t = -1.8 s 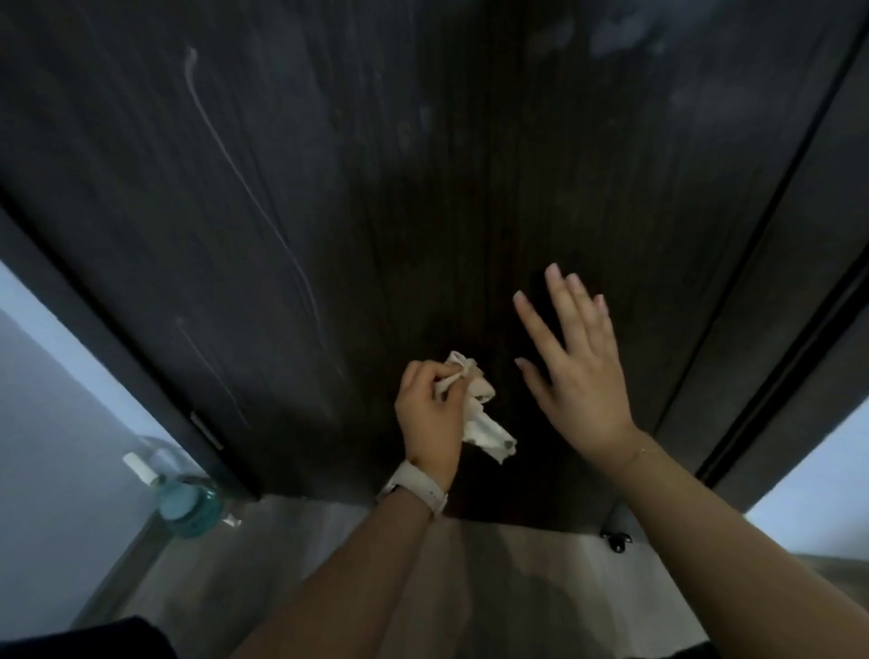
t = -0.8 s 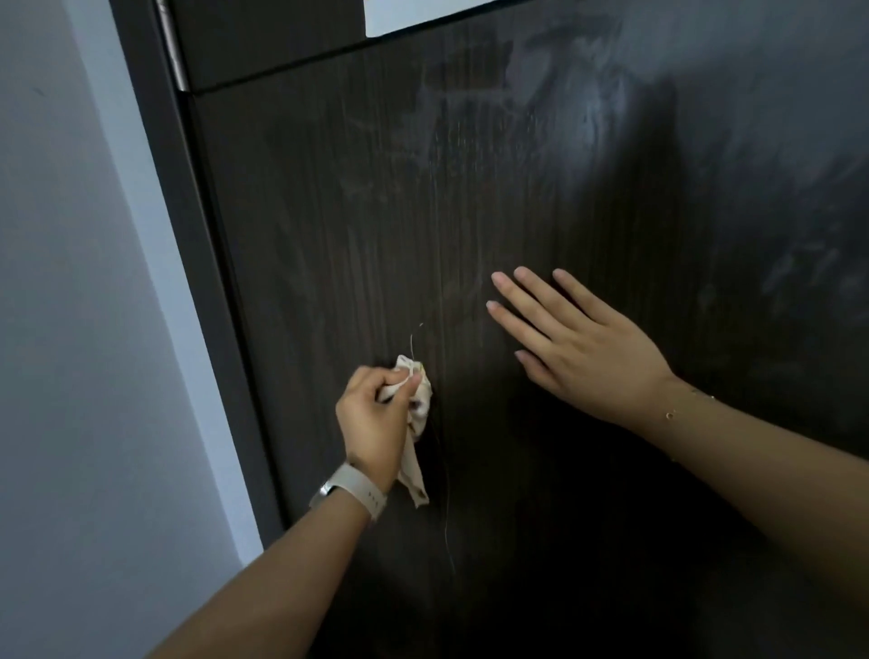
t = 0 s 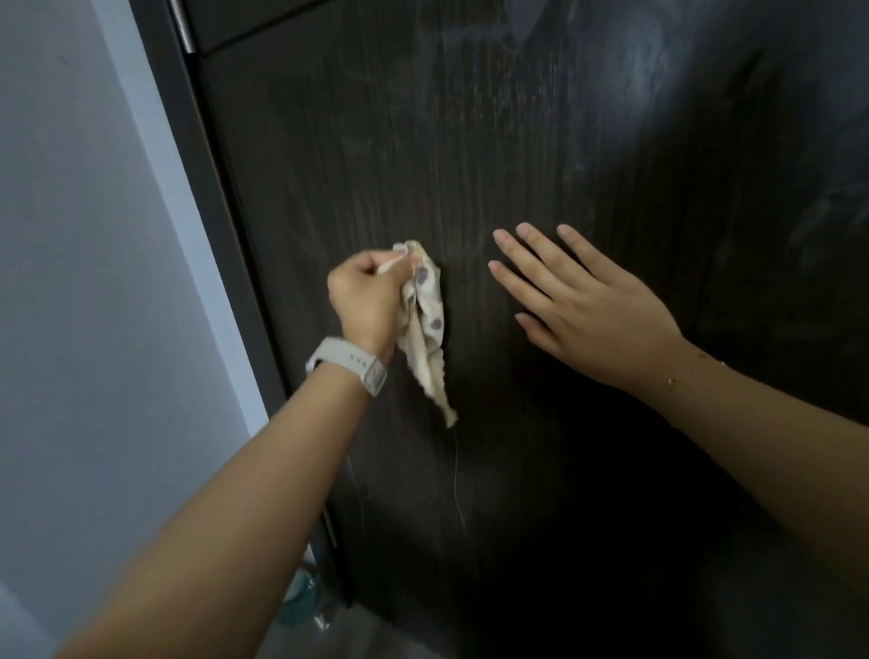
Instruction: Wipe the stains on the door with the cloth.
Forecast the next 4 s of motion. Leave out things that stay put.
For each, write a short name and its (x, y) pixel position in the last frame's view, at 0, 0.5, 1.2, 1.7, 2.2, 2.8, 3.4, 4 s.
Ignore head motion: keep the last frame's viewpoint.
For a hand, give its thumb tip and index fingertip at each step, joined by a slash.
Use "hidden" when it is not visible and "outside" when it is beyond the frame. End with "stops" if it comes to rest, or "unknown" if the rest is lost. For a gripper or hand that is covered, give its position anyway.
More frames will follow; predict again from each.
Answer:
cream polka-dot cloth: (424, 323) (427, 348) (434, 393) (444, 409) (451, 473) (455, 454) (466, 501) (459, 531)
left hand: (411, 262)/(407, 263) (420, 289)/(418, 294) (430, 335)/(424, 339) (440, 358)/(436, 363) (441, 427)/(437, 434) (446, 402)/(442, 404) (448, 443)/(445, 448) (453, 482)/(448, 490)
right hand: (515, 309)/(494, 245) (514, 316)/(493, 246) (512, 315)/(490, 246) (520, 315)/(497, 253) (526, 434)/(499, 379) stops

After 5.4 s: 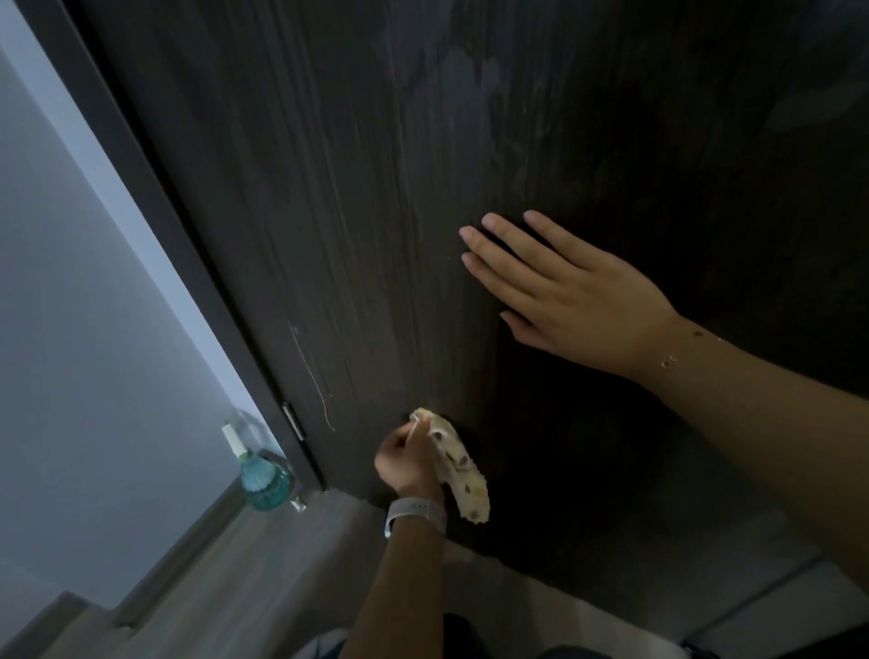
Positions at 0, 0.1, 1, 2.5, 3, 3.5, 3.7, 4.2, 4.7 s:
cream polka-dot cloth: (456, 463) (459, 480) (442, 434) (474, 304) (476, 253) (527, 216) (529, 245) (505, 188) (531, 269)
left hand: (424, 418)/(426, 424) (432, 442)/(435, 448) (422, 394)/(423, 400) (485, 292)/(483, 266) (491, 225)/(484, 204) (526, 123)/(506, 127) (533, 151)/(517, 153) (503, 82)/(491, 89) (528, 177)/(516, 184)
right hand: (496, 304)/(463, 234) (496, 304)/(462, 235) (504, 306)/(470, 238) (646, 153)/(613, 47) (642, 149)/(608, 43) stops

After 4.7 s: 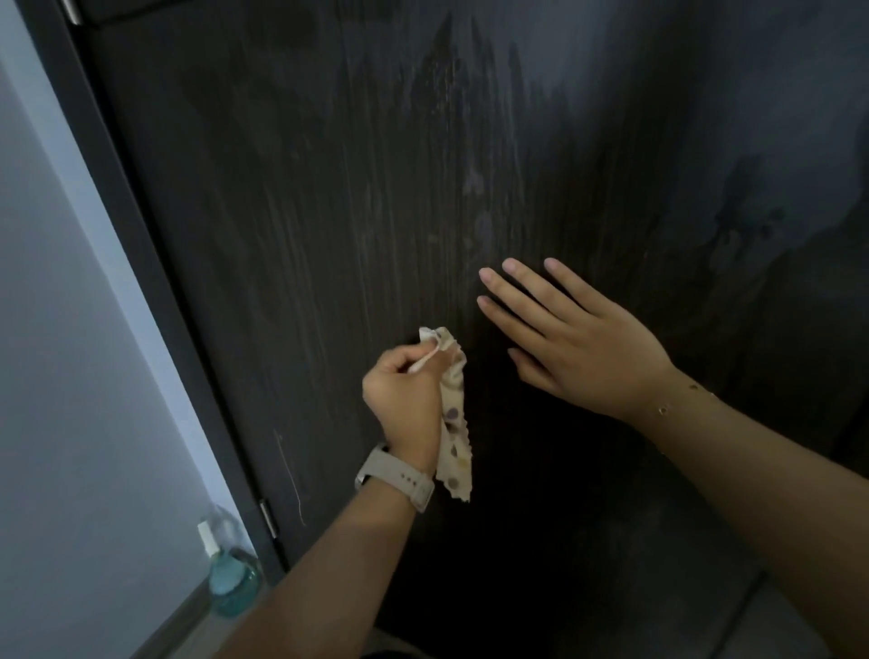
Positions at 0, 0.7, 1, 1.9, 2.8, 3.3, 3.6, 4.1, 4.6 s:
cream polka-dot cloth: (454, 408) (439, 409) (429, 347) (452, 399) (472, 216) (424, 410) (321, 531) (233, 549) (272, 459)
left hand: (451, 345)/(443, 349) (435, 355)/(426, 354) (421, 285)/(412, 282) (452, 393)/(450, 398) (479, 158)/(485, 167) (450, 361)/(450, 352) (319, 450)/(320, 437) (246, 499)/(244, 491) (267, 431)/(264, 431)
right hand: (510, 342)/(489, 281) (509, 345)/(488, 282) (509, 344)/(487, 280) (513, 343)/(487, 284) (598, 213)/(577, 139) (591, 213)/(576, 147) (411, 432)/(404, 405) (334, 485)/(320, 451) (333, 467)/(322, 429)

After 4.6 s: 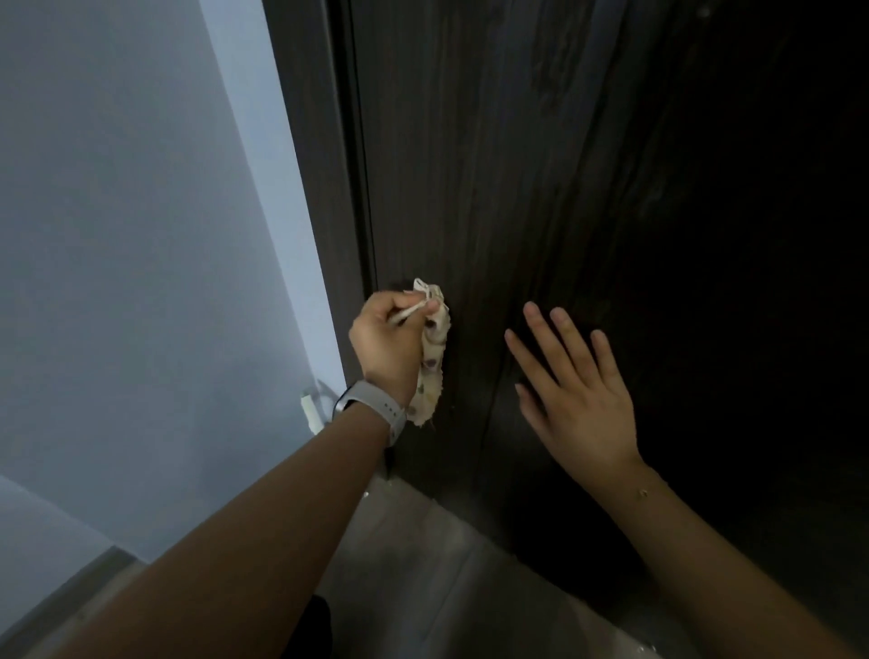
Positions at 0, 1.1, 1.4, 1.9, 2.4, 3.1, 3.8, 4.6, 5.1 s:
cream polka-dot cloth: (432, 349) (442, 383) (444, 422) (440, 411) (453, 412) (461, 478) (442, 443) (442, 450) (446, 470)
left hand: (427, 310)/(421, 309) (435, 341)/(429, 339) (436, 378)/(432, 380) (427, 369)/(426, 369) (442, 369)/(439, 367) (448, 440)/(448, 445) (424, 416)/(426, 415) (426, 423)/(428, 415) (427, 435)/(431, 444)
right hand: (529, 378)/(522, 322) (519, 377)/(520, 322) (518, 377)/(518, 322) (519, 375)/(518, 322) (518, 372)/(517, 322) (539, 405)/(520, 359) (542, 452)/(519, 401) (533, 455)/(516, 406) (532, 460)/(519, 409)

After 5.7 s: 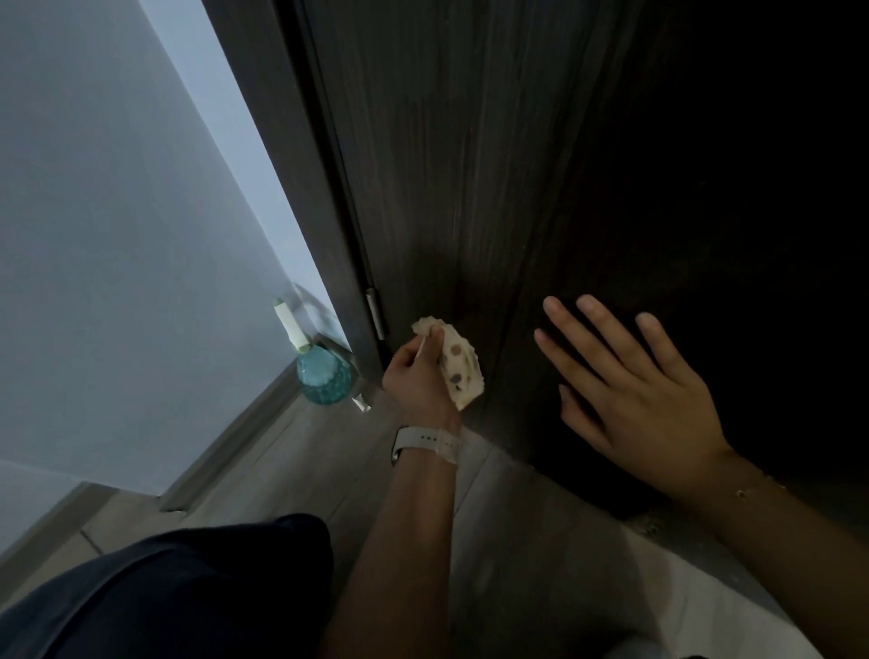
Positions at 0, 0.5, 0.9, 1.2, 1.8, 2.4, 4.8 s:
cream polka-dot cloth: (458, 361) (463, 371) (451, 340) (456, 380) (462, 362) (528, 394) hidden
left hand: (439, 337)/(439, 342) (441, 333)/(440, 338) (434, 313)/(433, 323) (445, 350)/(443, 356) (438, 322)/(437, 329) (515, 362)/(511, 364) unknown
right hand: (568, 374)/(551, 307) (562, 375)/(549, 308) (562, 372)/(548, 307) (563, 371)/(547, 307) (564, 374)/(548, 307) (583, 388)/(554, 317) (583, 463)/(548, 414)

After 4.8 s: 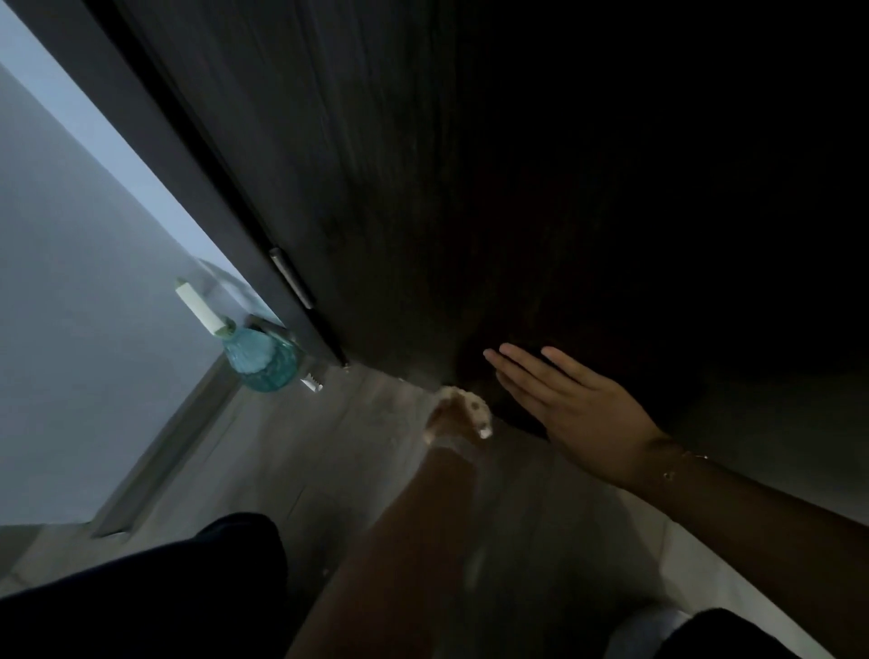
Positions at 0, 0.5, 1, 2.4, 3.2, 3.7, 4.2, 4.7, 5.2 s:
cream polka-dot cloth: hidden hidden (492, 418) outside hidden hidden outside hidden (603, 16)

